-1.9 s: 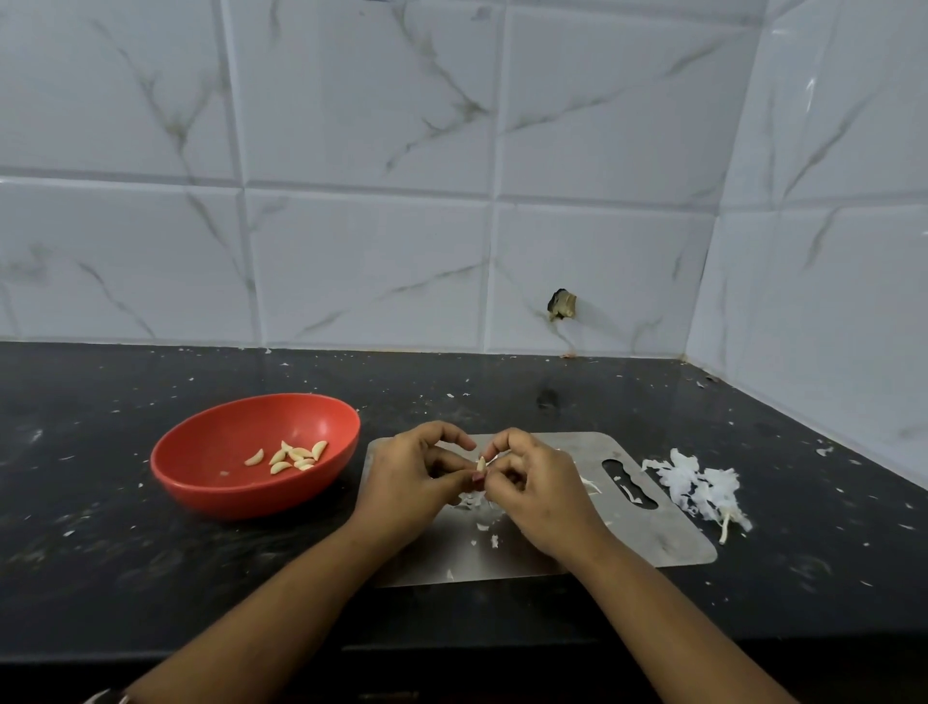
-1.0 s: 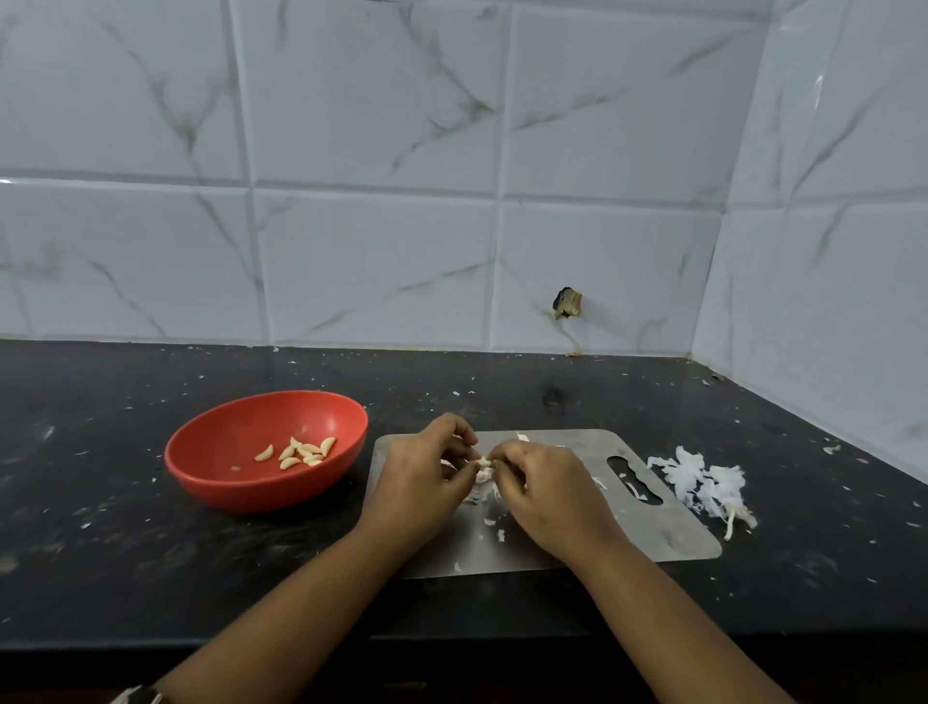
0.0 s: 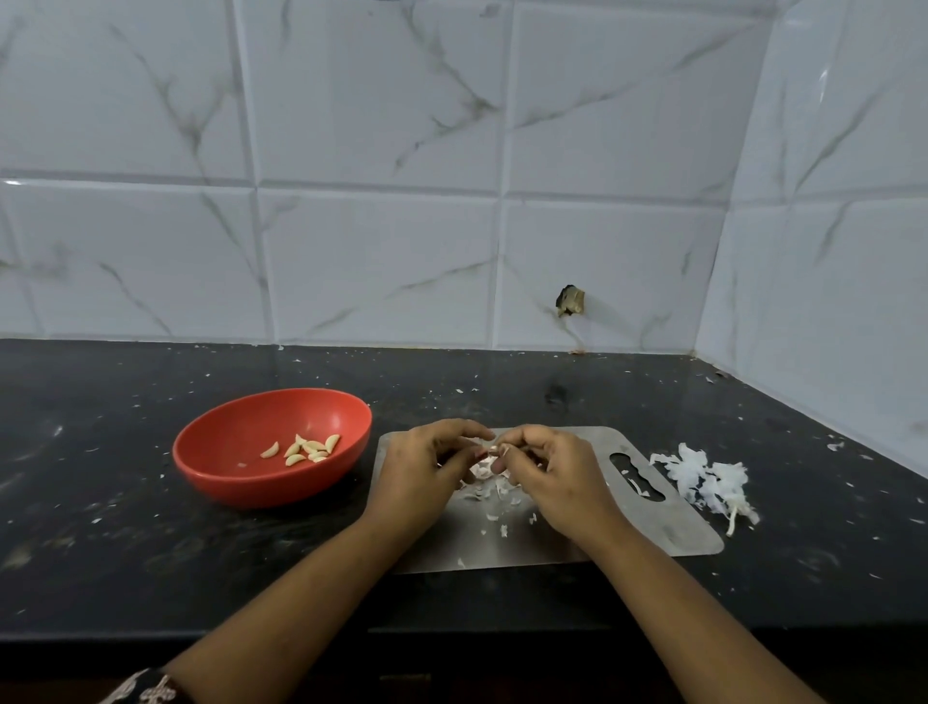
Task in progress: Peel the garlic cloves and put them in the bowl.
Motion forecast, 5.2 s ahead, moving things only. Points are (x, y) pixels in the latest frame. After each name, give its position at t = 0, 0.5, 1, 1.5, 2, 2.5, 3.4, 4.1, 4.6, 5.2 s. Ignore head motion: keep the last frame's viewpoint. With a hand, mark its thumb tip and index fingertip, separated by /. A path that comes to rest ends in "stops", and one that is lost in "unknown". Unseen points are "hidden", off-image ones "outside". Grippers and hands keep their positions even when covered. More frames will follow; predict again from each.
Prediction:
small pale garlic clove: (489, 446) (473, 437) (484, 454) (487, 461) (483, 453) (486, 465) (483, 453) hidden hidden hidden
left hand: (477, 450)/(490, 435) (472, 443)/(474, 437) (484, 457)/(473, 418) (482, 464)/(472, 423) (475, 455)/(485, 418) (482, 467)/(483, 420) (481, 457)/(491, 448) (346, 398)/(343, 390) (305, 397)/(307, 400) (508, 445)/(516, 443)
right hand: (501, 444)/(488, 449) (516, 441)/(510, 457) (491, 456)/(481, 447) (495, 459)/(487, 461) (495, 458)/(481, 442) (490, 458)/(480, 449) (515, 438)/(509, 449) (503, 447)/(495, 451) (510, 444)/(513, 455) (580, 446)/(577, 452)

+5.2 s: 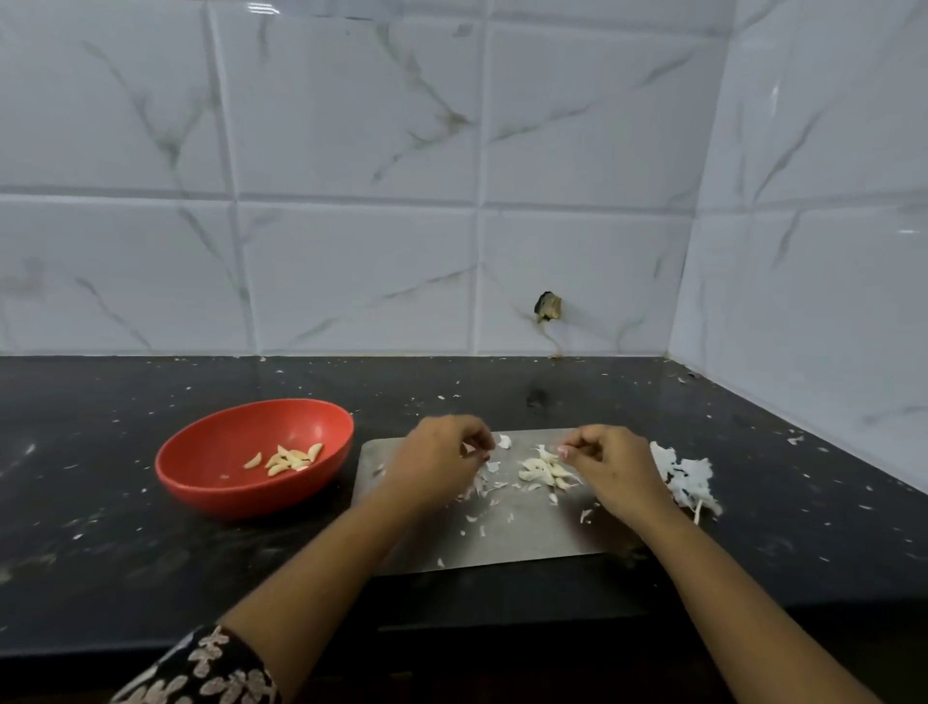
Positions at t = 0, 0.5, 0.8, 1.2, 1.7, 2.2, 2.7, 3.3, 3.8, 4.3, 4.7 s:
pinkish garlic clove: hidden hidden (501, 453) (484, 439) (489, 453) (483, 444) (485, 445) (482, 451) (492, 444) (481, 439) (480, 447)
left hand: (487, 449)/(494, 446) (486, 458)/(495, 453) (494, 458)/(499, 442) (491, 439)/(494, 425) (490, 456)/(485, 456) (476, 442)/(481, 440) (476, 445)/(486, 442) (474, 442)/(474, 457) (488, 442)/(489, 441) (478, 438)/(480, 438) (475, 446)/(477, 453)
right hand: (555, 448)/(552, 453) (520, 457)/(501, 456) (514, 450)/(500, 451) (487, 433)/(477, 438) (489, 447)/(486, 455) (497, 443)/(485, 445) (483, 448)/(478, 441) (484, 453)/(499, 435) (485, 446)/(482, 439) (483, 443)/(480, 439) (479, 455)/(478, 450)

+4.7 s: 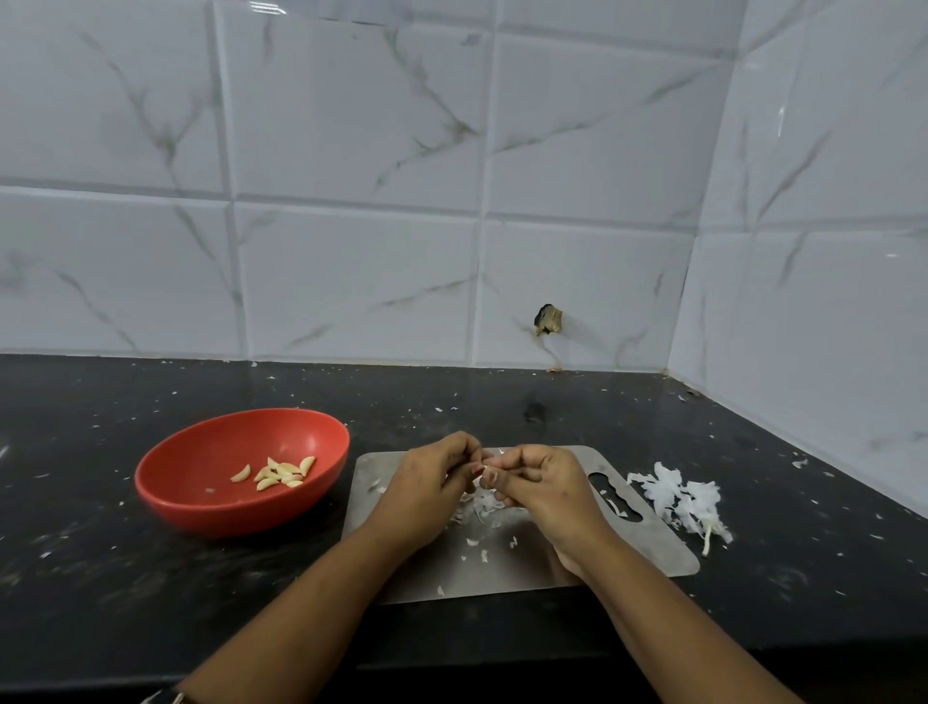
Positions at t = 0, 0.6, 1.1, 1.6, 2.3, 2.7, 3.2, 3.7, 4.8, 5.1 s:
pinkish garlic clove: (481, 466) (476, 467) (499, 451) (497, 453) (487, 455) (483, 457) (489, 456) (486, 457) (477, 451) (483, 450)
left hand: (476, 465)/(478, 472) (472, 465)/(472, 476) (491, 460)/(488, 470) (485, 458)/(482, 460) (485, 448)/(490, 444) (485, 450)/(484, 449) (480, 455)/(476, 454) (481, 452)/(493, 452) (463, 452)/(464, 476) (476, 458)/(488, 461)
right hand: (481, 474)/(481, 469) (478, 472)/(478, 467) (498, 448)/(496, 447) (495, 448)/(489, 437) (479, 453)/(488, 455) (478, 456)/(482, 451) (487, 456)/(480, 446) (481, 456)/(485, 452) (478, 457)/(477, 452) (484, 454)/(484, 447)

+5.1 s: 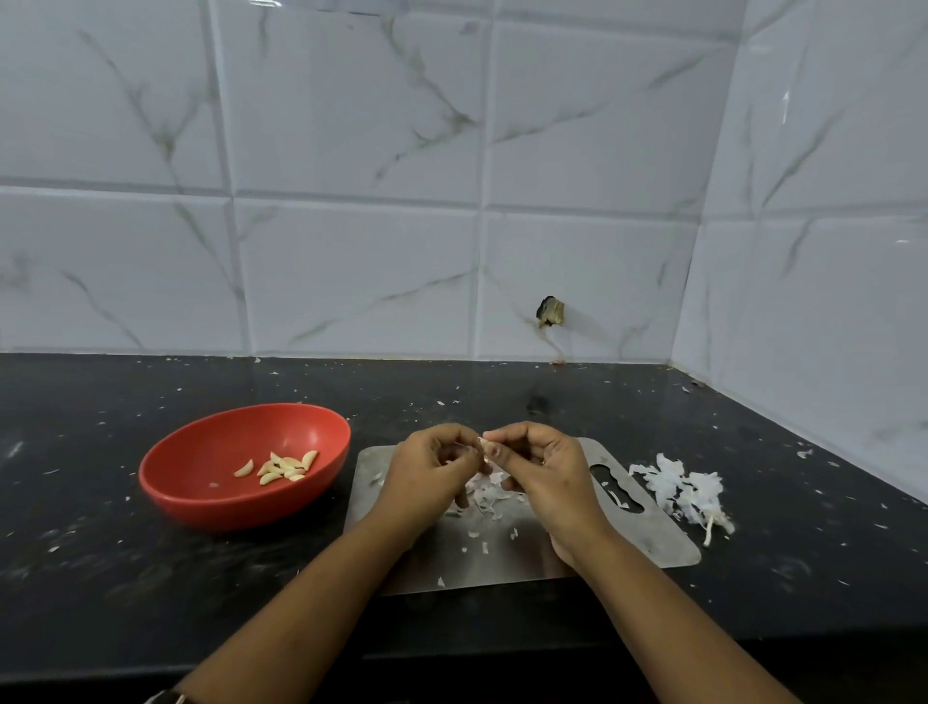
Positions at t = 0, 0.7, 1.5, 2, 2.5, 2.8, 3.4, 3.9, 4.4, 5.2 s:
right hand: (484, 447)/(484, 440) (487, 451)/(480, 447) (493, 448)/(486, 442) (488, 449)/(487, 440) (477, 458)/(494, 446) (479, 458)/(496, 449) (480, 455)/(494, 450) (478, 458)/(488, 441) (475, 464)/(487, 462) (500, 451)/(505, 455)

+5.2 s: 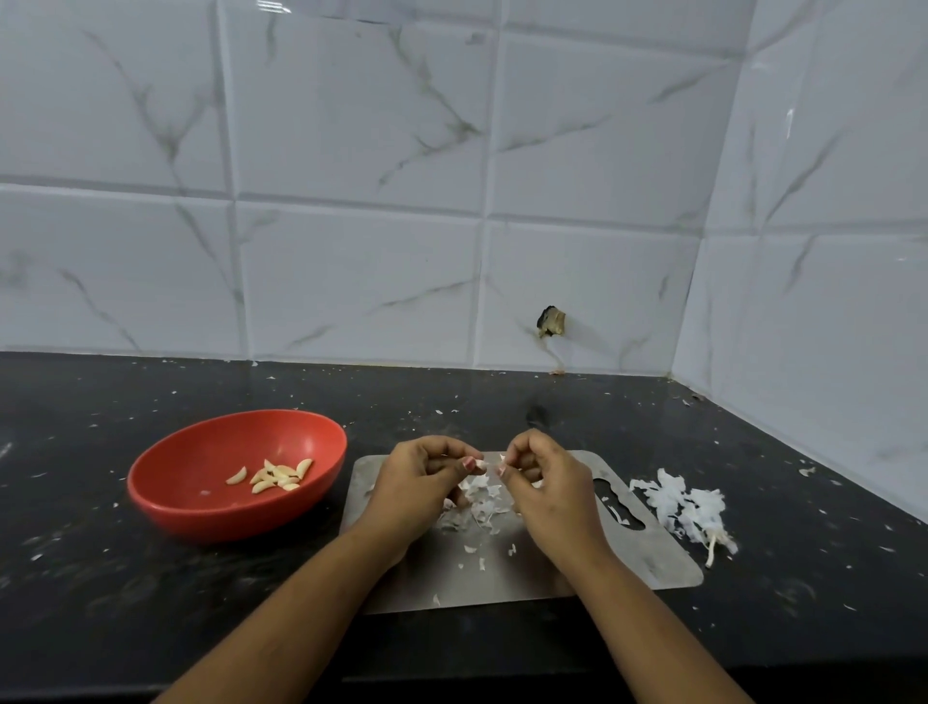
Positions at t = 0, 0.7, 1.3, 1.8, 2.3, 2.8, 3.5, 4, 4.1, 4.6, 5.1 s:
pinkish garlic clove: (477, 463) (478, 466) (478, 462) (468, 456) (477, 468) (479, 471) (473, 461) (454, 446) (431, 422) (263, 464) hidden
left hand: (472, 459)/(482, 460) (476, 459)/(483, 466) (477, 463)/(483, 461) (463, 454)/(466, 456) (472, 462)/(469, 470) (472, 468)/(472, 475) (464, 464)/(476, 454) (450, 441)/(451, 446) (429, 425)/(430, 428) (248, 461)/(262, 453) (449, 443)/(454, 445)
right hand: (499, 464)/(504, 467) (471, 479)/(480, 472) (480, 471)/(490, 475) (481, 481)/(484, 480) (481, 467)/(474, 464) (483, 477)/(482, 491) (500, 476)/(500, 481) (485, 462)/(490, 476) (483, 461)/(487, 474) (481, 470)/(483, 485) (585, 463)/(567, 456)

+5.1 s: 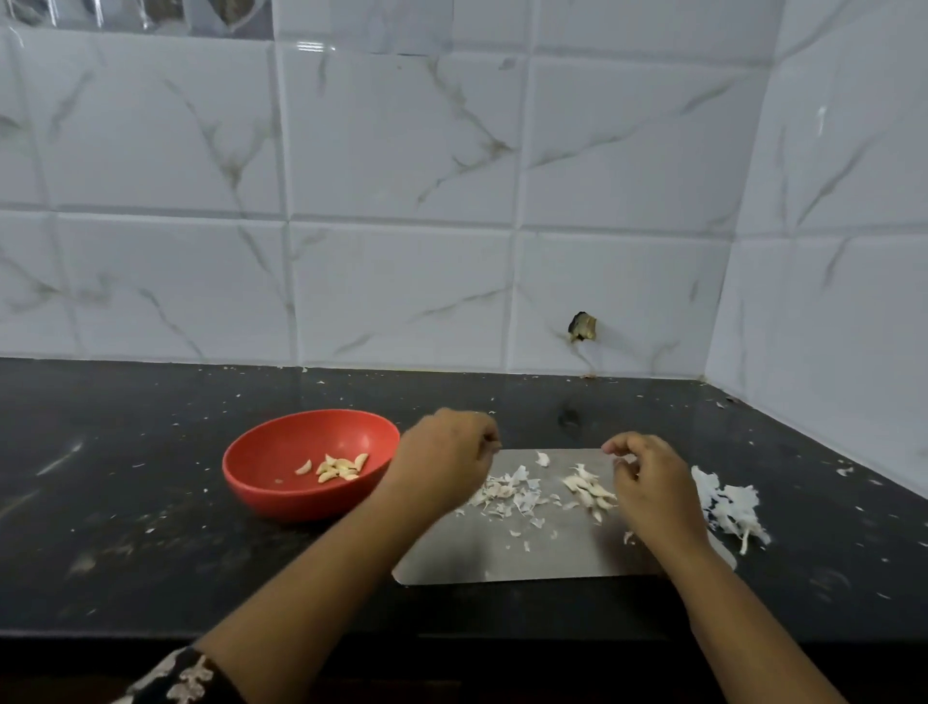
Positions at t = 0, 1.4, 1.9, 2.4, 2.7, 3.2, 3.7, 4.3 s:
pinkish garlic clove: hidden (541, 467) (520, 448) (516, 450) (515, 452) (518, 453) (532, 435) (518, 443)
left hand: (494, 438)/(497, 441) (508, 446)/(512, 441) (522, 459)/(522, 442) (512, 450)/(513, 448) (509, 450)/(516, 449) (510, 447)/(508, 448) (508, 448)/(511, 456) (510, 445)/(509, 444)
right hand: (620, 459)/(602, 452) (537, 453)/(535, 452) (518, 445)/(513, 448) (552, 448)/(551, 462) (543, 455)/(527, 439) (516, 451)/(504, 454) (533, 436)/(521, 443) (521, 447)/(513, 445)

